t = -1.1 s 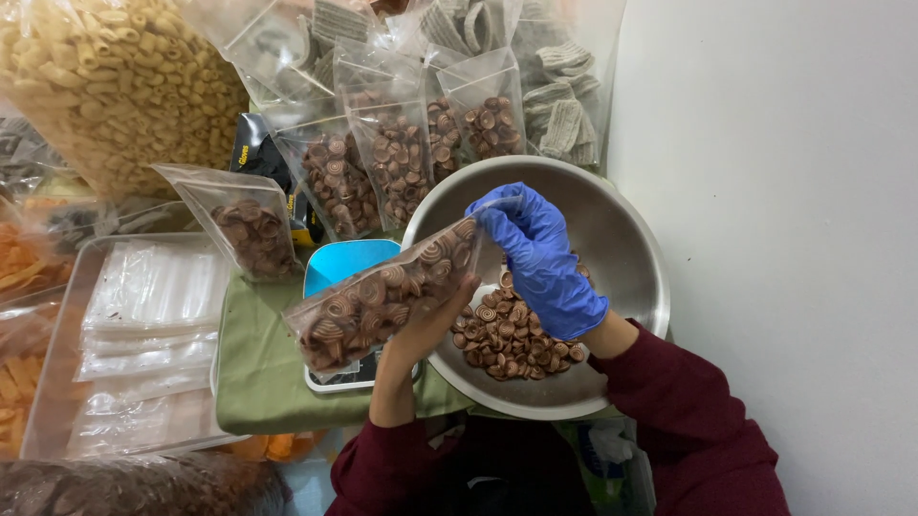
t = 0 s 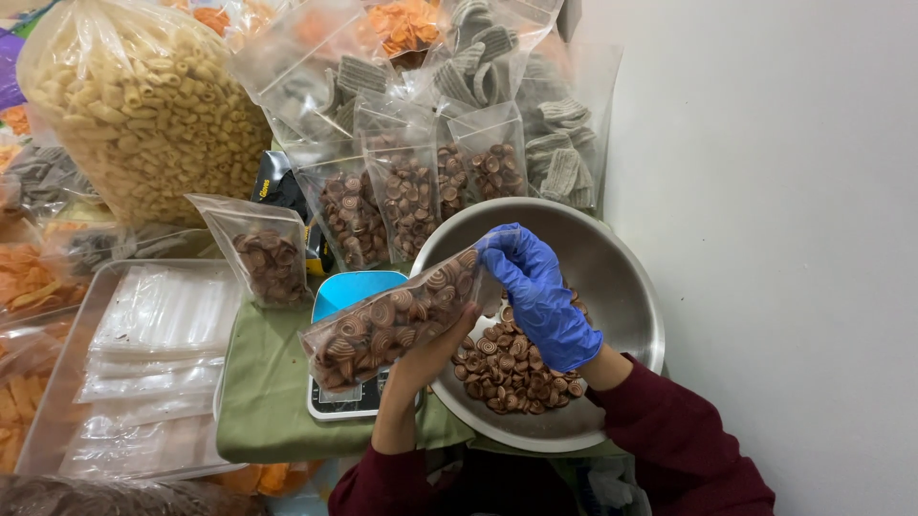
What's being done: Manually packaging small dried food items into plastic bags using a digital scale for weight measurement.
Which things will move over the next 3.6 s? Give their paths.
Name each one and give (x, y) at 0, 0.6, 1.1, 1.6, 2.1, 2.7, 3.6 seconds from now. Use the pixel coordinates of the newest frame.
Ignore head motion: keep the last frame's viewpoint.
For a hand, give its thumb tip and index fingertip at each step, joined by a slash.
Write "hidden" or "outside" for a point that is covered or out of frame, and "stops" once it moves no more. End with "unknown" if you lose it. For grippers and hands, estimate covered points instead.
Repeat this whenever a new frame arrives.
clear zip bag of brown spiral snacks: (397, 317) (398, 319) (393, 321) (388, 319) (388, 320) (381, 322) (374, 317)
left hand: (438, 293)/(477, 301) (425, 305)/(464, 299) (432, 322)/(451, 301) (435, 310)/(460, 306) (439, 321)/(458, 298) (415, 301)/(449, 287) (453, 289)/(458, 264)
right hand: (481, 247)/(476, 244) (482, 250)/(476, 250) (468, 255)/(467, 251) (465, 257)/(466, 255) (464, 260)/(462, 257) (461, 261)/(457, 261) (453, 270)/(451, 269)

